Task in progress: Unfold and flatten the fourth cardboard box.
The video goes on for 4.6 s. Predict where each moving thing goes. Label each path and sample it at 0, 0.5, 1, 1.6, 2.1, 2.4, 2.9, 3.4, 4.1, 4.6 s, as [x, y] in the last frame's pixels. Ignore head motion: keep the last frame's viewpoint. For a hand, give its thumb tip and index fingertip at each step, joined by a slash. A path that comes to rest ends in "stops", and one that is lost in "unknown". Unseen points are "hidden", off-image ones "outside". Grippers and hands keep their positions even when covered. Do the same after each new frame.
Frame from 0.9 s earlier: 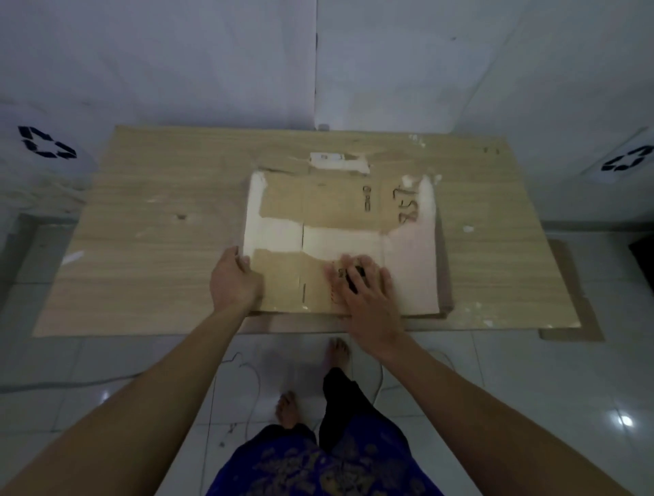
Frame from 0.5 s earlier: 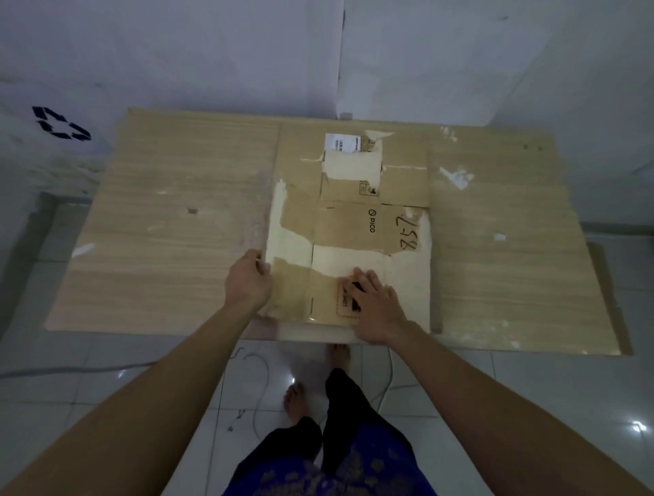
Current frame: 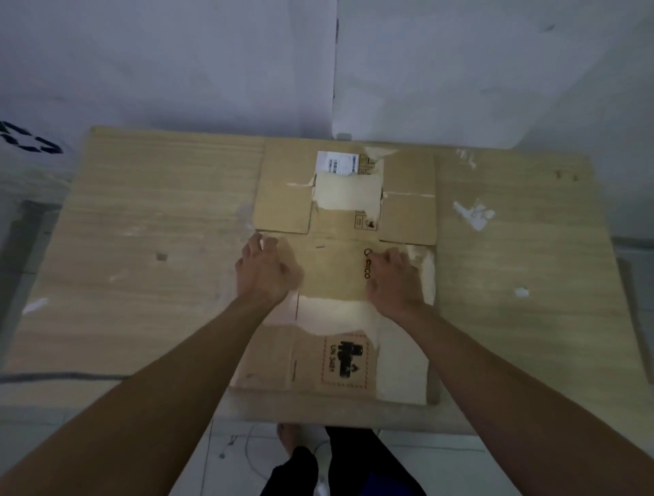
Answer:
brown PICO cardboard box: [341, 258] [341, 255] [340, 258] [278, 263] outside outside outside outside outside [83, 274]
left hand: [283, 266]/[273, 244] [293, 244]/[266, 217] [292, 240]/[265, 204] [195, 221]/[149, 193] outside outside outside outside outside [46, 265]/[46, 247]
right hand: [372, 280]/[372, 262] [374, 265]/[412, 225] [386, 253]/[428, 215] [317, 237]/[377, 179] outside/[64, 109] outside outside outside [3, 262]/[31, 231] [108, 268]/[132, 248]

